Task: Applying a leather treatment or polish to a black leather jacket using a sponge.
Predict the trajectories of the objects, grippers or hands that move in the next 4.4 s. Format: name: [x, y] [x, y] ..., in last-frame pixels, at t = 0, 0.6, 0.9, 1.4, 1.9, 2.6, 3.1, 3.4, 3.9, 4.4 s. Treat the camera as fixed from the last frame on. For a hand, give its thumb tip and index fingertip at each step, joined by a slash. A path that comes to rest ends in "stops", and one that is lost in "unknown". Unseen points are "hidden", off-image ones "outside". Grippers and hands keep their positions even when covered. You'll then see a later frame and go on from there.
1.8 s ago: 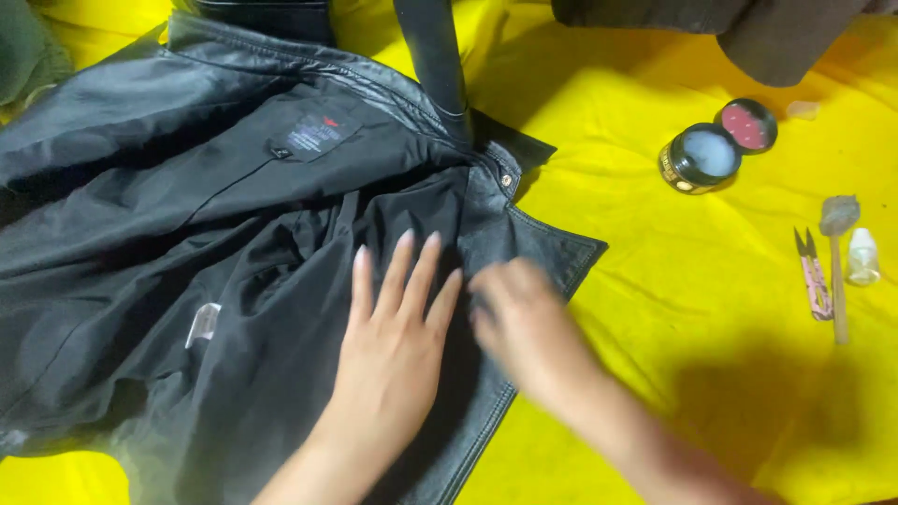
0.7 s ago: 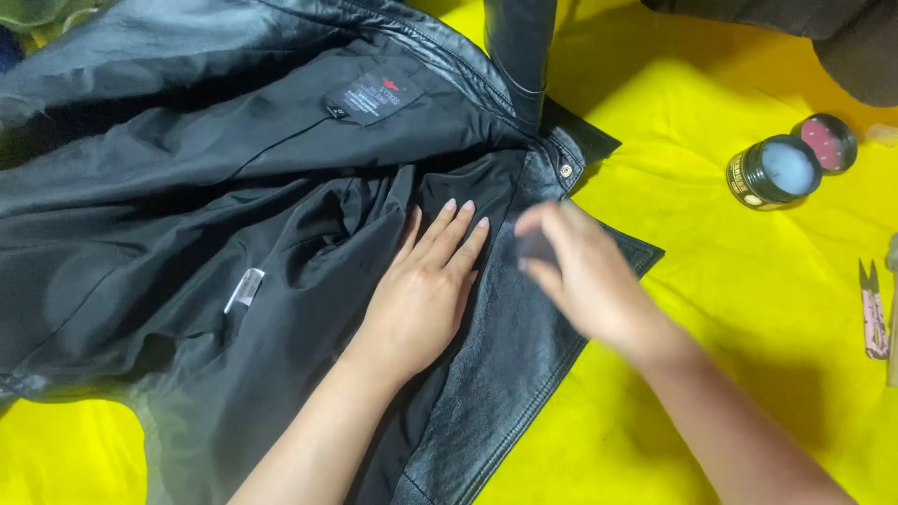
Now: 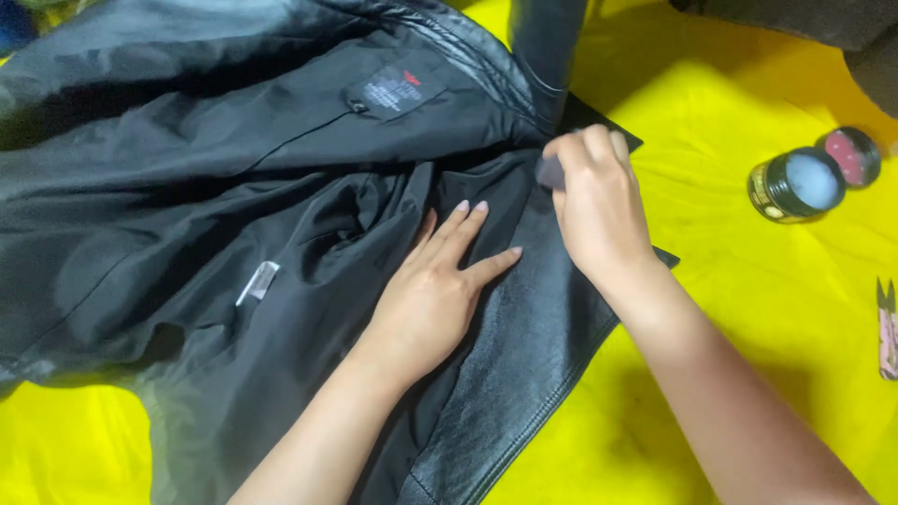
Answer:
small dark sponge: [550, 173] [562, 177] [492, 337] [560, 239] [561, 277] [534, 303] [591, 299] [499, 400] [500, 415] [515, 393]
left hand: [487, 274]/[519, 251] [486, 274]/[510, 240] [471, 269]/[503, 239] [491, 286]/[514, 249] stops
right hand: [565, 189]/[549, 158] [561, 201]/[554, 178] [518, 355]/[496, 329] [559, 266]/[537, 243] [563, 300]/[539, 280] [546, 326]/[532, 296] [573, 314]/[574, 290] [507, 418]/[488, 386] [510, 426]/[496, 382] [525, 405]/[518, 370]

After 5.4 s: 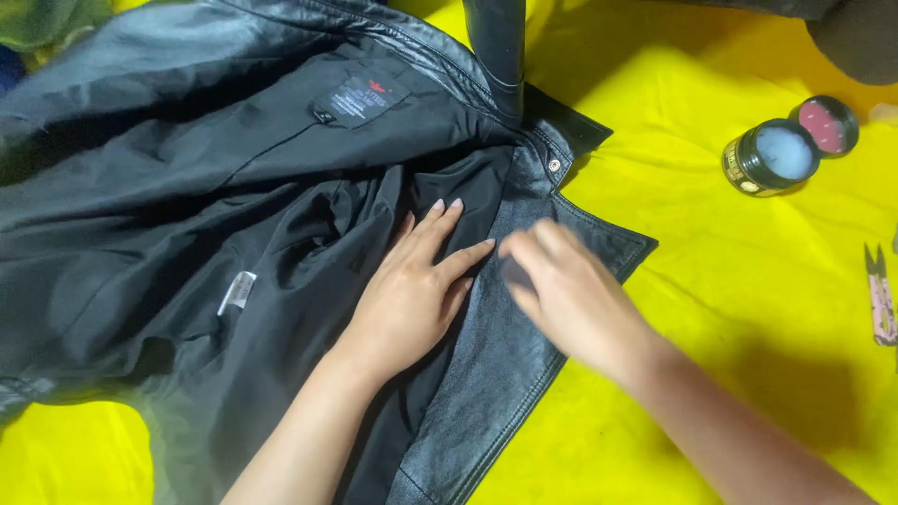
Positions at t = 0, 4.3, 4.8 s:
small dark sponge: [514, 274] [606, 289] [608, 290]
right hand: [525, 276]/[512, 245] [574, 310]/[574, 281] [583, 306]/[581, 277]

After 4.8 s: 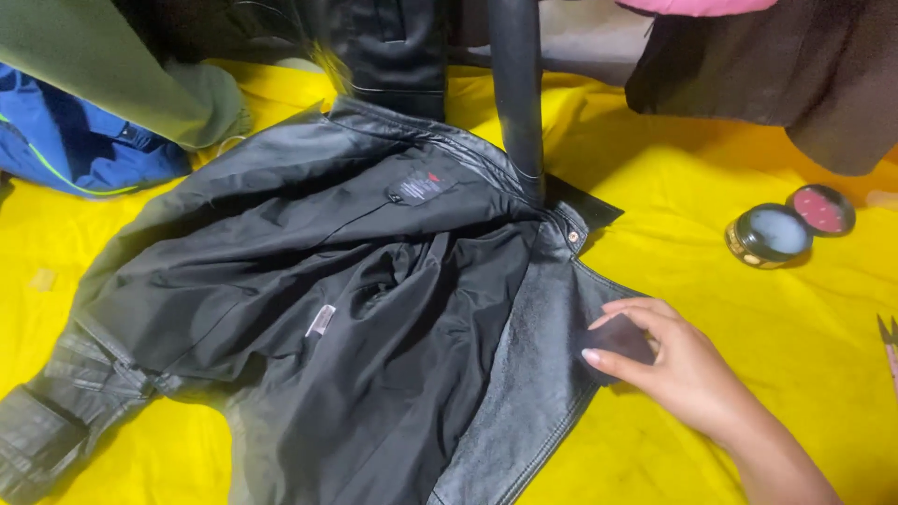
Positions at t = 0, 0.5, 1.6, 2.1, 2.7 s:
black leather jacket: [365, 309] [365, 309] [378, 323] [314, 359] [276, 357]
small dark sponge: [615, 345] [630, 299] [595, 304] [524, 500] hidden
right hand: [591, 358]/[591, 333] [607, 302]/[617, 285] [559, 323]/[557, 296] outside/[499, 460] outside

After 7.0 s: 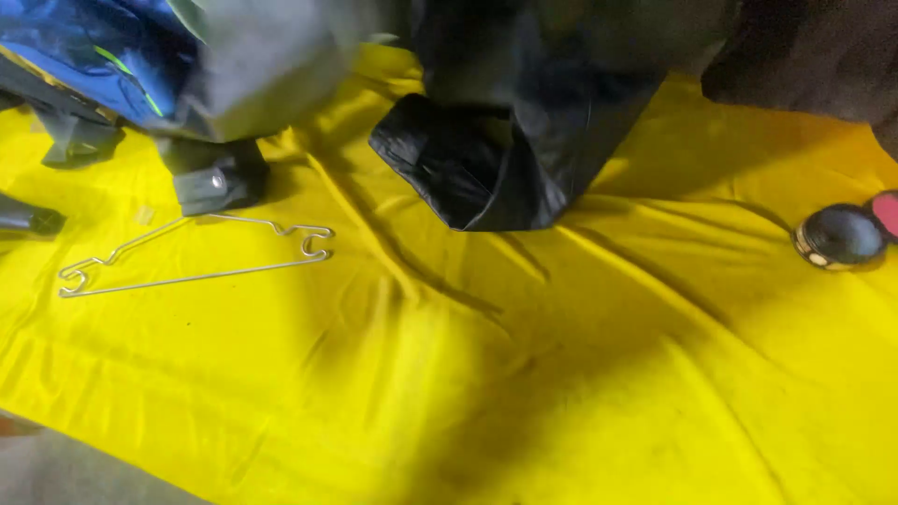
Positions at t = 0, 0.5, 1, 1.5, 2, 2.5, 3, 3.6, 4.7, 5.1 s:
black leather jacket: [463, 91] [476, 233] [471, 236] [471, 236] [466, 240] [472, 153] [472, 96] [486, 235] stops
small dark sponge: hidden [767, 342] [665, 297] [678, 279] [643, 305] [554, 157] [653, 201] [802, 267] [834, 302] [896, 240]
metal wire hanger: [196, 255] [196, 255] [141, 257] [145, 250] [164, 280] stops
left hand: [214, 169]/[269, 141] [416, 474]/[441, 389] [245, 279]/[217, 266] [229, 297]/[213, 287] [385, 341]/[345, 397] [424, 136]/[408, 150] [388, 197]/[382, 208] [411, 379]/[352, 322] [617, 490]/[618, 419] [653, 482]/[651, 399]
right hand: [790, 107]/[764, 49] [745, 350]/[731, 343] [652, 317]/[639, 299] [664, 296]/[656, 274] [633, 328]/[612, 307] [533, 160]/[539, 161] [665, 135]/[658, 121] [792, 258]/[790, 264] [792, 297]/[821, 294] [861, 249]/[893, 219]

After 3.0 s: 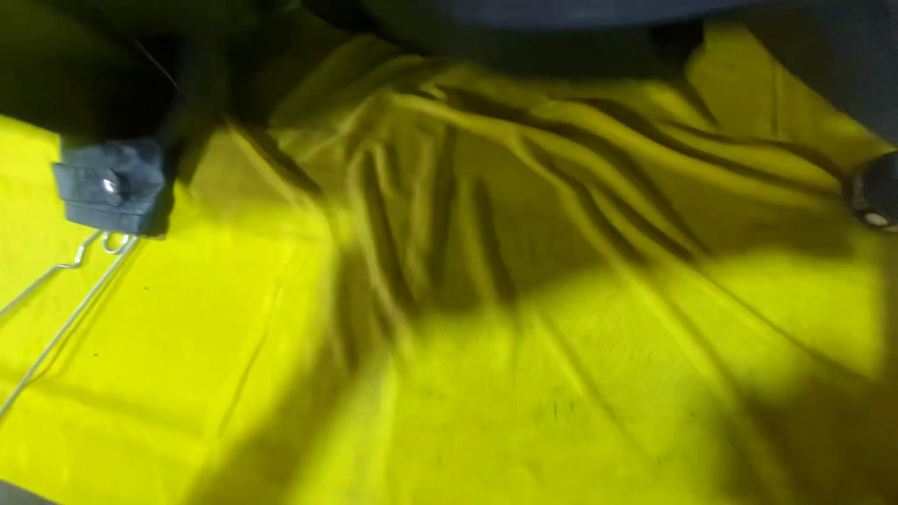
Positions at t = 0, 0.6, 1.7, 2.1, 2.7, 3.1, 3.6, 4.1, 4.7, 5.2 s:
black leather jacket: [421, 28] [456, 218] [456, 218] [456, 218] [456, 218] [456, 218] [456, 218] [456, 218] [462, 208] [461, 195]
small dark sponge: [673, 172] [868, 260] outside outside outside outside outside [654, 394] [577, 364] [545, 387]
open black jar of leather polish: [878, 194] [878, 194] [878, 194] [878, 194] outside outside stops
left hand: [311, 195]/[311, 204] [359, 444]/[264, 396] outside/[619, 486] outside/[660, 444] outside/[664, 446] outside/[669, 464] outside/[664, 459] [572, 492]/[592, 438] [429, 374]/[432, 352] [197, 289]/[216, 291]
right hand: [702, 86]/[692, 60] [857, 252]/[849, 252] [852, 307]/[886, 294] outside outside outside [895, 291]/outside [675, 394]/[658, 355] [569, 361]/[588, 313] [524, 405]/[534, 357]

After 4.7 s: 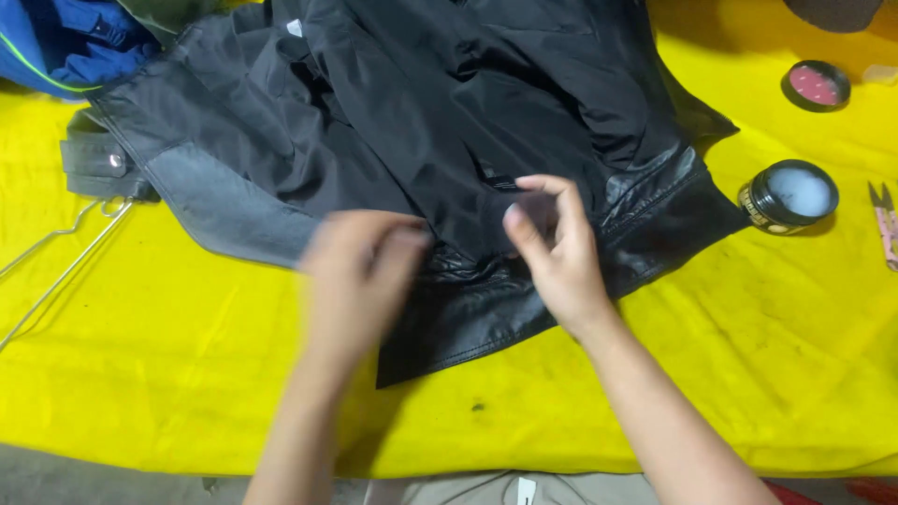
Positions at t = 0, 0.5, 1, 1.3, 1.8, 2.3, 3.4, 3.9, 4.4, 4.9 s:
small dark sponge: [525, 220] [503, 248] [507, 243] [521, 247] [502, 258] [461, 248] [454, 240] [490, 214] [456, 230] [443, 249]
left hand: [407, 246]/[409, 228] [199, 214]/[214, 223] [221, 300]/[174, 291] [437, 279]/[457, 251] [420, 270]/[433, 248] [434, 303]/[419, 238] [439, 307]/[414, 221] [434, 308]/[422, 224] [437, 287]/[432, 242] [441, 293]/[431, 223]
right hand: [517, 211]/[529, 181] [486, 256]/[493, 232] [494, 248]/[496, 227] [514, 239]/[510, 236] [497, 248]/[500, 258] [447, 268]/[449, 229] [465, 256]/[453, 232] [469, 206]/[456, 212] [455, 246]/[462, 219] [448, 263]/[436, 249]

